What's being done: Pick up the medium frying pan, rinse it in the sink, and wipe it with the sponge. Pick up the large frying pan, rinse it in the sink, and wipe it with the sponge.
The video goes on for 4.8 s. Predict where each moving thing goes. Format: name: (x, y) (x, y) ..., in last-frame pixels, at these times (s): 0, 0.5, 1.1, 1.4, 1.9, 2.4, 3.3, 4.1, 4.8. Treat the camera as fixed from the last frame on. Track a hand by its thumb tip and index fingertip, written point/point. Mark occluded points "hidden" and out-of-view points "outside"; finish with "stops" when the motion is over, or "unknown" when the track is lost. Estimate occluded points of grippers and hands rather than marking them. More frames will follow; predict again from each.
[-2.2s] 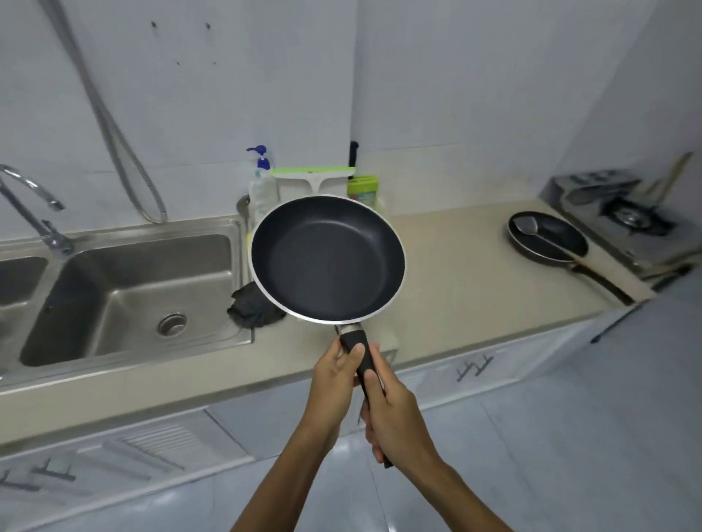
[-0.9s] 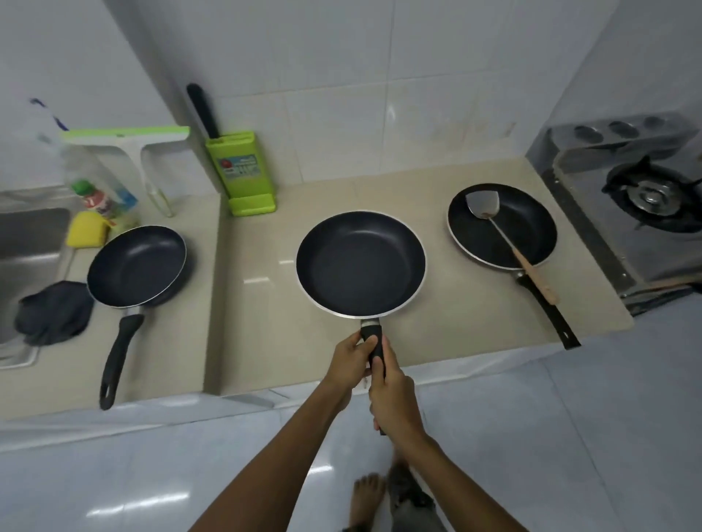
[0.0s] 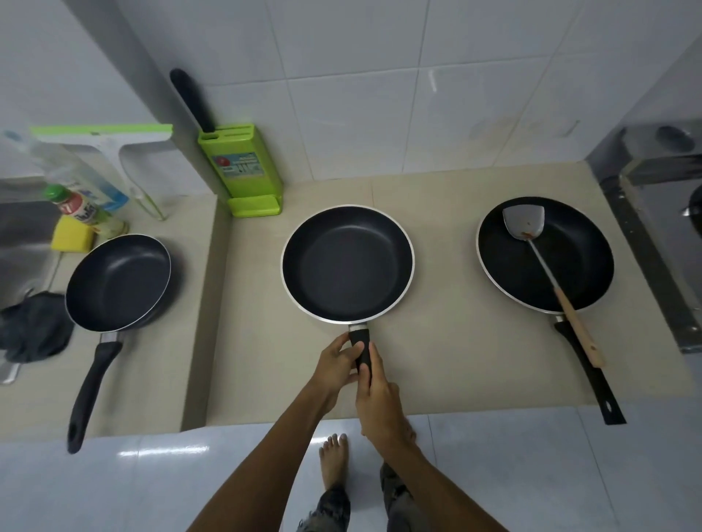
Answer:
black frying pan with purple underside: (545, 256) (545, 256) (545, 256) (545, 256) (545, 256) (545, 256) (541, 248) outside outside
metal spatula with wooden handle: (552, 280) (552, 280) (552, 280) (552, 280) (552, 280) (552, 280) (552, 276) outside outside
left hand: (360, 341)/(361, 334) (350, 347)/(351, 340) (343, 350)/(345, 342) (343, 350)/(345, 342) (374, 348)/(356, 337) (585, 352)/(566, 371) (556, 315)/(593, 338) (2, 482)/(66, 504) outside
right hand: (361, 369)/(372, 344) (348, 375)/(363, 353) (342, 372)/(356, 353) (343, 373)/(356, 352) (390, 369)/(399, 359) (650, 369)/(648, 368) (596, 345)/(571, 332) outside outside

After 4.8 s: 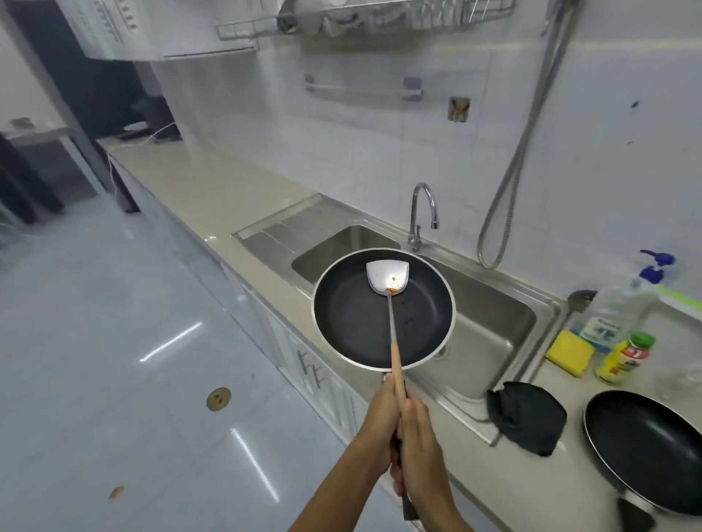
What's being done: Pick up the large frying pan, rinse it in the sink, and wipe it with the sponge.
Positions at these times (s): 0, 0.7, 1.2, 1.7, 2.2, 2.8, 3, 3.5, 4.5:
black frying pan with purple underside: (384, 309) (429, 286) (433, 279) (426, 273) (423, 279) stops
metal spatula with wooden handle: (393, 335) (430, 305) (433, 300) (426, 293) (442, 304) (475, 359) (473, 359) (471, 364) (471, 364)
left hand: (396, 375)/(415, 404) (411, 329)/(415, 335) (420, 315)/(427, 316) (419, 310)/(427, 320) (413, 314)/(417, 325) (409, 313)/(414, 329) (409, 313)/(413, 329) (411, 317)/(418, 331) (414, 240)/(424, 224)
right hand: (409, 397)/(392, 395) (408, 322)/(410, 313) (423, 318)/(422, 311) (420, 310)/(420, 305) (443, 324)/(446, 331) (466, 361)/(465, 375) (466, 357)/(462, 368) (412, 320)/(414, 324) (405, 326)/(403, 339)

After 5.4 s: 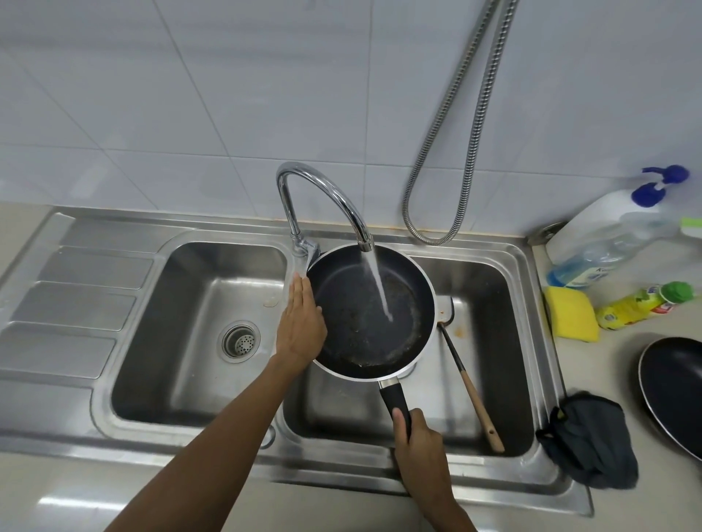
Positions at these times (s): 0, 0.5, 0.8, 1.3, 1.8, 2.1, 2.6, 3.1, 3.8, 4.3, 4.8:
yellow sponge: (571, 314) (571, 314) (571, 314) (571, 314) (571, 314) (571, 314) (568, 299) (539, 298) (372, 283) (364, 286) (341, 290)
chrome faucet lever: (304, 259) (303, 262) (304, 258) (309, 234) stops
left hand: (316, 307)/(303, 278) (318, 308)/(304, 278) (329, 284)/(307, 263) (342, 255)/(317, 218) (388, 402)/(391, 426) (401, 392)/(409, 417) (393, 392)/(412, 416) (411, 390)/(396, 410) (404, 389)/(394, 407) (404, 387)/(399, 406) (403, 386)/(399, 403)
right hand: (397, 412)/(402, 427) (396, 412)/(402, 426) (398, 411)/(401, 427) (394, 411)/(401, 426) (397, 411)/(402, 427) (408, 410)/(401, 427) (547, 323)/(566, 310) (553, 320)/(553, 308) (375, 304)/(370, 284) (366, 305)/(362, 287) (343, 306)/(341, 292)

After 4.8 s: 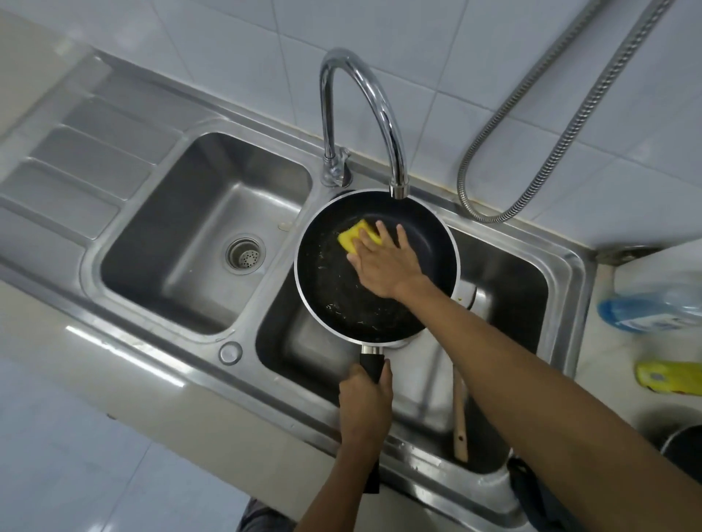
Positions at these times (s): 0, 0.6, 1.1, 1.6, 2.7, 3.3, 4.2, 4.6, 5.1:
yellow sponge: (359, 237) (347, 235) (352, 281) (402, 281) (342, 309) (454, 372) (444, 330) (608, 342) (605, 366)
left hand: (386, 360)/(375, 375) (388, 357)/(375, 372) (387, 358)/(373, 374) (386, 357)/(371, 374) (379, 385)/(376, 378) (388, 363)/(373, 382) stops
right hand: (353, 255)/(358, 240) (342, 249)/(343, 234) (348, 299)/(350, 288) (401, 296)/(402, 285) (328, 325)/(351, 315) (458, 351)/(450, 348) (450, 316)/(432, 322) (584, 348)/(610, 338) (531, 353)/(546, 340)

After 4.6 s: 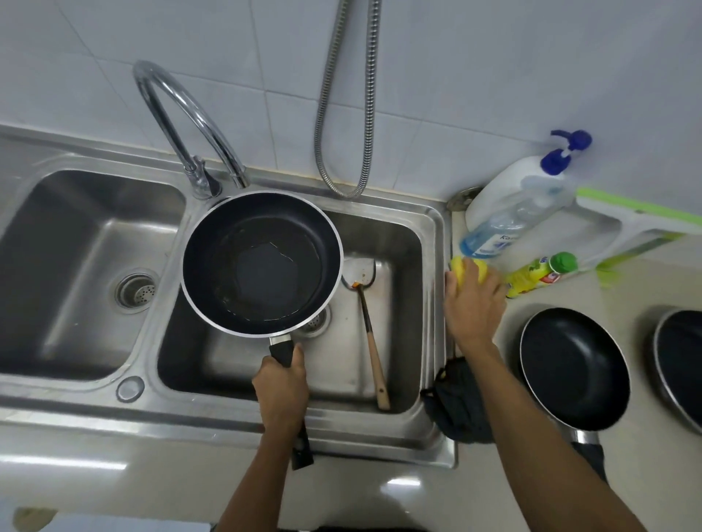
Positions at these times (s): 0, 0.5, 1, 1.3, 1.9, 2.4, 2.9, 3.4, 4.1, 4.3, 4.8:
black frying pan with purple underside: (262, 263) (262, 265) (262, 269) (266, 274) (301, 272) (291, 281) (290, 259) (287, 255) (295, 243) (281, 238) (259, 240)
yellow sponge: (467, 270) (470, 289) stops
left hand: (294, 345)/(289, 366) (296, 347)/(290, 364) (288, 340)/(302, 366) (299, 344)/(317, 366) (333, 337)/(367, 366) (334, 332)/(385, 358) (341, 332)/(361, 353) (205, 183)/(205, 147) (222, 326)/(220, 327) (321, 340)/(343, 364) (330, 333)/(347, 342)
right hand: (452, 280)/(469, 267) (404, 293)/(414, 280) (300, 372)/(294, 369) (310, 368)/(306, 346) (347, 384)/(349, 340) (358, 400)/(347, 342) (348, 366)/(339, 331) (344, 378)/(342, 349) (351, 362)/(350, 329) (337, 363)/(333, 334) (328, 369)/(323, 332)

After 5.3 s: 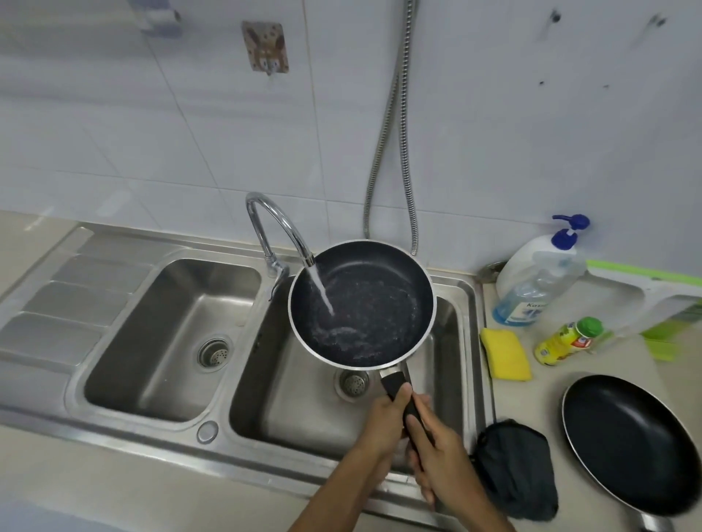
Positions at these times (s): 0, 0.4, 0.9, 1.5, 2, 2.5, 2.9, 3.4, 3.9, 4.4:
black frying pan with purple underside: (362, 305) (329, 320) (333, 299) (377, 309) (372, 326) (354, 334) (355, 346) (338, 362) (334, 357) (336, 343)
chrome faucet lever: (279, 283) (278, 282) (277, 281) (276, 281) (272, 254) (276, 261) stops
left hand: (411, 390)/(427, 401) (382, 404)/(403, 415) (387, 387)/(401, 398) (270, 296)/(276, 298) (283, 261)/(286, 259) (329, 395)/(324, 387) (348, 423)/(348, 414) (404, 431)/(421, 454) (395, 436)/(393, 452) (367, 427)/(354, 449)
right hand: (408, 416)/(403, 383) (383, 432)/(380, 398) (379, 412)/(378, 375) (412, 431)/(414, 387) (419, 443)/(427, 391) (432, 461)/(428, 397) (456, 508)/(434, 422) (386, 479)/(385, 437) (398, 465)/(395, 465) (490, 496)/(501, 459)

